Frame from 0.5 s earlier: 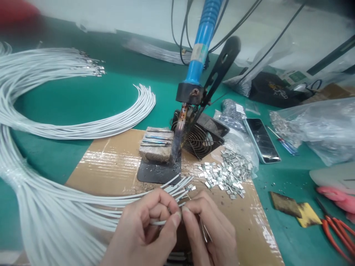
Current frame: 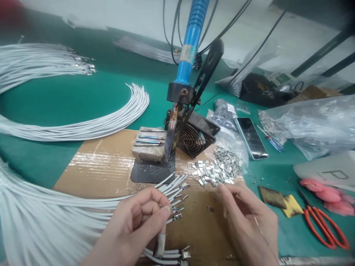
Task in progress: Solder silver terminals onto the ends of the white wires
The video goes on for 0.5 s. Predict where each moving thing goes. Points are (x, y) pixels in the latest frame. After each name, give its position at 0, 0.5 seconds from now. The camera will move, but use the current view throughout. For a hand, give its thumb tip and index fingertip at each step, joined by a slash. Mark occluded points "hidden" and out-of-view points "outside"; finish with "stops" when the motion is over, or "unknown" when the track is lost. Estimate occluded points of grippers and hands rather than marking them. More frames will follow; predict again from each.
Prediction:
thin solder wire: (261, 231) (248, 221)
left hand: (180, 200)/(168, 216) (163, 188)/(152, 208)
right hand: (217, 187)/(216, 196) (211, 186)/(211, 186)

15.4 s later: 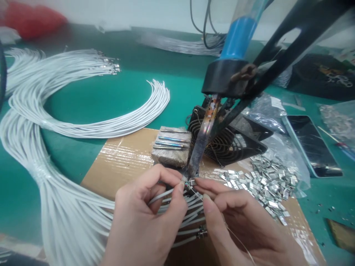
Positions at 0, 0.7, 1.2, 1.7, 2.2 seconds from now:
left hand: (185, 184)/(185, 196) (185, 178)/(188, 187) (182, 181)/(184, 190) (184, 179)/(190, 189) (184, 179)/(189, 187)
right hand: (202, 199)/(206, 216) (202, 195)/(208, 210) stops

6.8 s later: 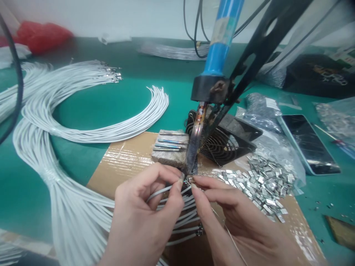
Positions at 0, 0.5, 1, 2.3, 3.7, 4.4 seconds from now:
white wire: (161, 191) (161, 191) (160, 191) (170, 221) (136, 185) (145, 191)
silver terminal: (189, 180) (188, 180) (188, 180) (193, 213) (139, 168) (156, 170)
thin solder wire: (234, 243) (232, 245) hidden (248, 263) hidden (240, 234)
brown cleaning sponge: (342, 232) (342, 232) (342, 232) (342, 232) (351, 234) (169, 201)
left hand: (183, 181)/(187, 190) (183, 181)/(185, 190) (183, 181)/(186, 190) (196, 223)/(183, 227) (160, 191)/(148, 188) (174, 190)/(174, 182)
right hand: (214, 202)/(199, 200) (199, 199)/(196, 200) unknown

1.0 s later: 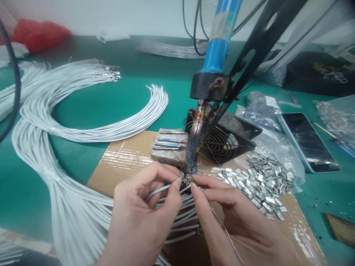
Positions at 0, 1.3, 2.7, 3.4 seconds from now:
white wire: (160, 190) (170, 219) (135, 184) (145, 189)
silver terminal: (187, 179) (193, 212) (138, 167) (155, 168)
thin solder wire: hidden (247, 260) hidden (239, 232)
brown cleaning sponge: (341, 229) (341, 229) (343, 227) (182, 190)
left hand: (182, 180)/(185, 188) (195, 221)/(182, 226) (159, 190)/(147, 186) (174, 189)/(173, 181)

